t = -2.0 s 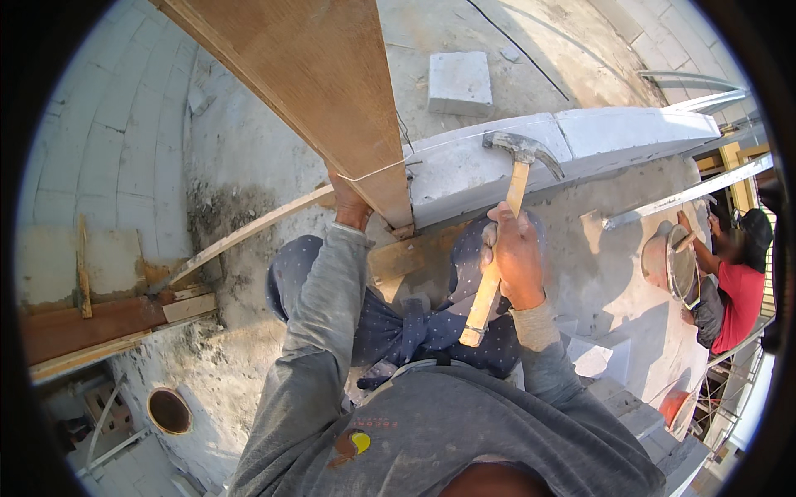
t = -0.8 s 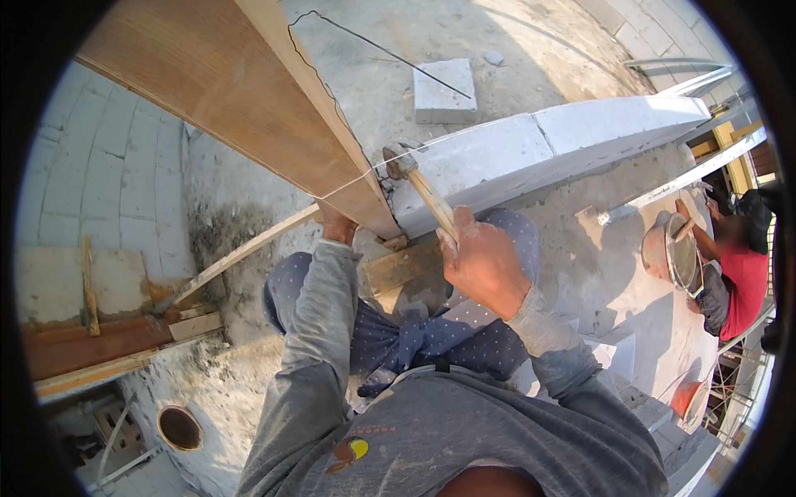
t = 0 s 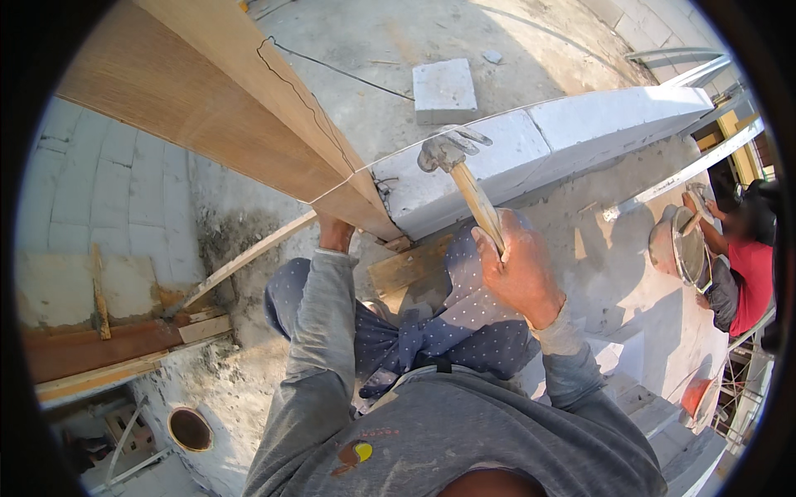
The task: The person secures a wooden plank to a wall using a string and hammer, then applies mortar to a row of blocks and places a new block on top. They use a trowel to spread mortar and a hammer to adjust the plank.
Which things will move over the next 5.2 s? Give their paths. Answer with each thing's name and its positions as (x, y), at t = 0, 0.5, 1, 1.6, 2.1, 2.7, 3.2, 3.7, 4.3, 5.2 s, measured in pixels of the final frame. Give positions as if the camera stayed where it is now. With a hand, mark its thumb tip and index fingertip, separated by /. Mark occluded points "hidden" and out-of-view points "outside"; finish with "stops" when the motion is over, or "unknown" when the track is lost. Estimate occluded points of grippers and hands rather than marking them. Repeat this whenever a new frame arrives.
claw hammer with wooden handle: (474, 199) (584, 251) (542, 288) (545, 293) stops
left hand: (318, 180)/(332, 167) (372, 219)/(348, 198) (387, 216)/(350, 198) (194, 195)/(197, 170) (223, 150)/(233, 132) (154, 109)/(231, 125) (81, 107)/(164, 115) unknown
right hand: (481, 237)/(497, 236) (579, 276)/(585, 273) (541, 305)/(548, 299) (552, 232)/(557, 220) (399, 231)/(397, 215) (522, 404)/(530, 389) (640, 422)/(638, 409) (746, 293)/(740, 290) (749, 286)/(741, 286) (725, 294)/(724, 297)

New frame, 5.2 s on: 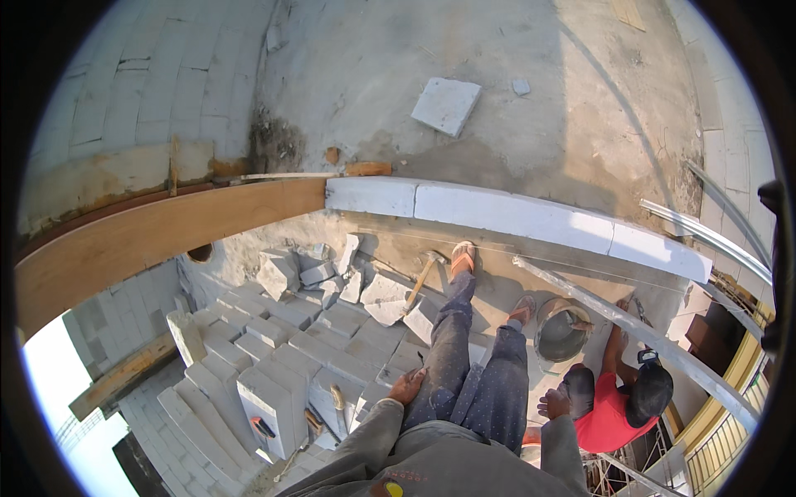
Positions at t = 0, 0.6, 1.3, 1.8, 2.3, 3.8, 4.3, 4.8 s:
mortar bucket with green handle: (562, 331) (562, 331) (562, 331) (559, 333) (501, 340) (436, 300) stops
mortar trowel: (576, 326) (576, 326) (576, 326) (576, 326) (576, 326) (495, 264) (491, 269) (369, 178)
left hand: (425, 371)/(421, 369) (445, 355)/(424, 344) (484, 383)/(447, 370) (486, 389)/(456, 379) (492, 388)/(462, 378) (509, 380)/(481, 379) (503, 377)/(476, 378) (499, 376)/(473, 376)
right hand: (547, 393)/(544, 394) (524, 381)/(523, 380) (564, 354)/(577, 361) (580, 354)/(576, 357) (553, 334)/(550, 336) (496, 283)/(498, 277) (502, 299)/(505, 290) (395, 227)/(390, 210)

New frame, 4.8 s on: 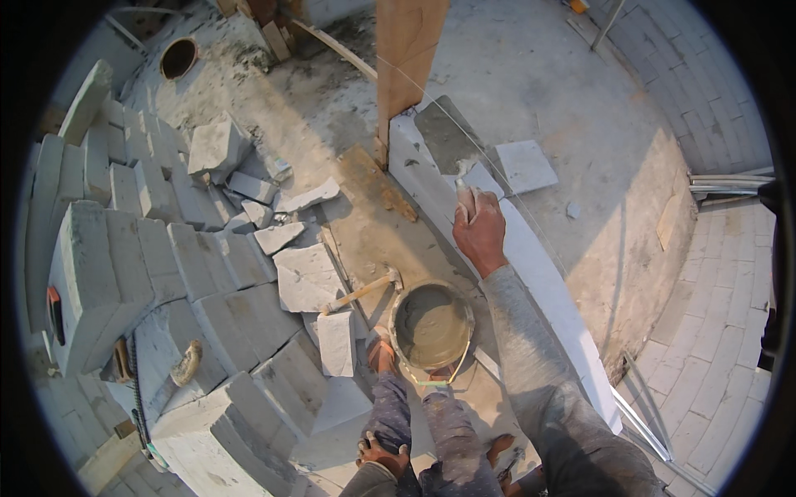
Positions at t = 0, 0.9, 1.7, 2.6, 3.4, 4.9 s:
mortar trowel: (453, 147) (492, 184) (455, 168) (497, 237) (423, 158) (427, 313)
right hand: (462, 210)/(472, 191) (495, 251)/(503, 225) (459, 191)/(457, 206) (465, 283)/(484, 275) (409, 194)/(416, 191) (439, 328)/(444, 326)

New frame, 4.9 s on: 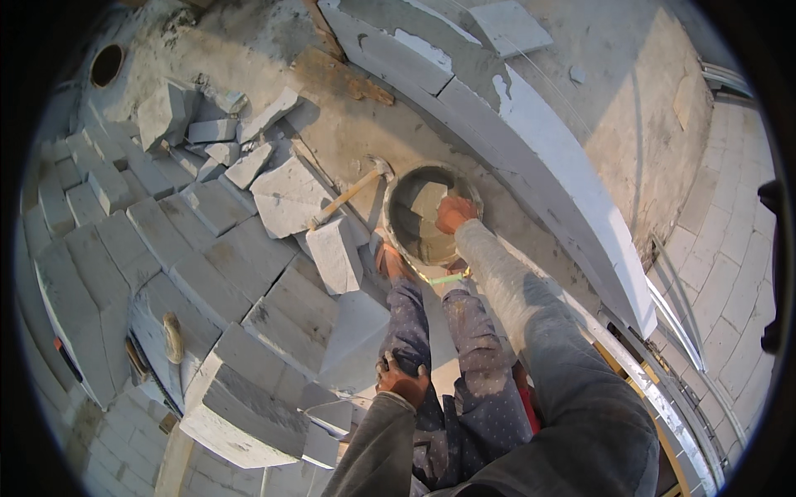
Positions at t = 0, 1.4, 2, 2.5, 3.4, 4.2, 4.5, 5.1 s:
mortar trowel: (433, 203) (486, 62) (453, 61) (535, 152) (433, 211) (551, 162) (561, 162) (515, 140)
right hand: (444, 216)/(449, 214) (503, 122)/(505, 97) (466, 85)/(470, 82) (547, 200)/(548, 189) (457, 221)/(461, 218) (559, 233)/(568, 214) (564, 227)/(574, 213) (507, 185)/(515, 181)

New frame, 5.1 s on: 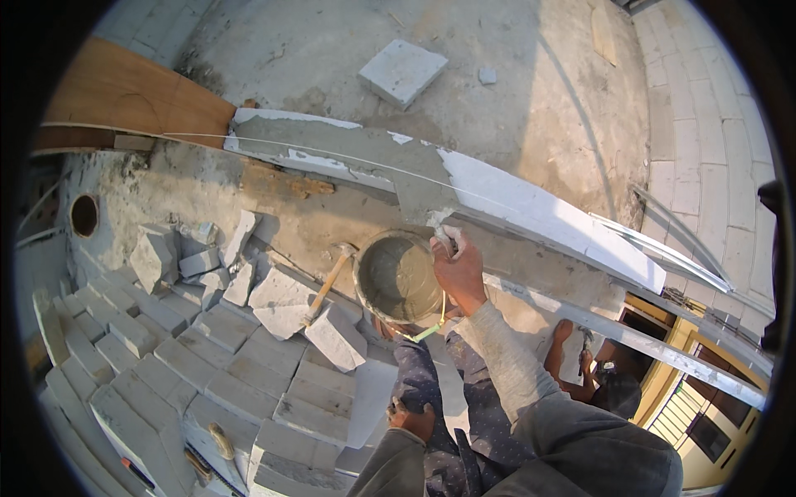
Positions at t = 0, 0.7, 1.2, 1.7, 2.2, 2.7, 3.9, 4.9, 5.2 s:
mortar trowel: (428, 195) (471, 201) (281, 147) (372, 164) (517, 227) (408, 267) (518, 214) (436, 229) (466, 230)
right hand: (434, 240)/(444, 230) (469, 247)/(468, 245) (280, 184)/(292, 179) (378, 204)/(391, 194) (514, 272)/(515, 268) (424, 287)/(426, 283) (536, 267)/(543, 256) (437, 267)/(440, 262) (459, 275)/(461, 270)

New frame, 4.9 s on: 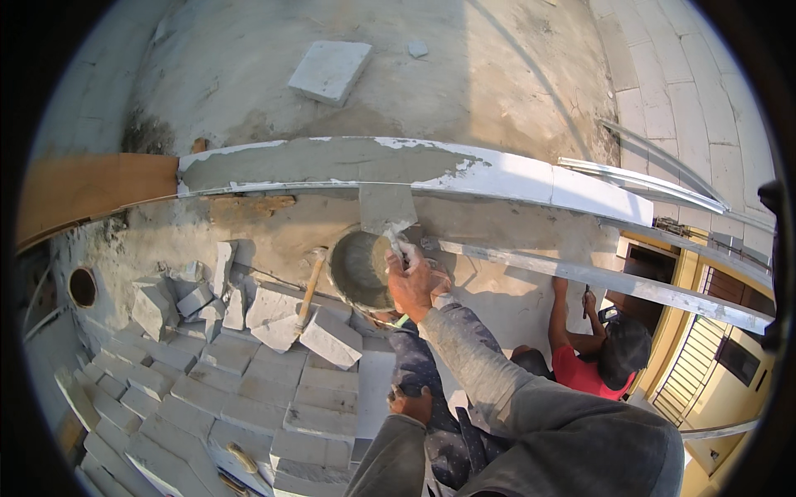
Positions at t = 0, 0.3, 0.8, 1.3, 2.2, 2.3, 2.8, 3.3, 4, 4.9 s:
mortar trowel: (388, 215) (418, 209) (369, 141) (258, 143) (393, 271) stops
left hand: (426, 389)/(390, 386) (429, 391)/(394, 388) (431, 390)/(398, 390) (434, 387)/(404, 389) (394, 418)/(404, 406) (382, 449)/(392, 427) (430, 467)/(433, 455) (434, 475)/(440, 472) (389, 453)/(393, 447) (359, 426)/(362, 420)
right hand: (390, 254)/(394, 248) (416, 256)/(420, 250) (381, 165)/(387, 179) (263, 155)/(275, 170) (451, 265)/(442, 233) (410, 300)/(399, 273) (306, 449)/(306, 416) (455, 446)/(449, 426) (435, 377)/(441, 361) (392, 342)/(399, 333)

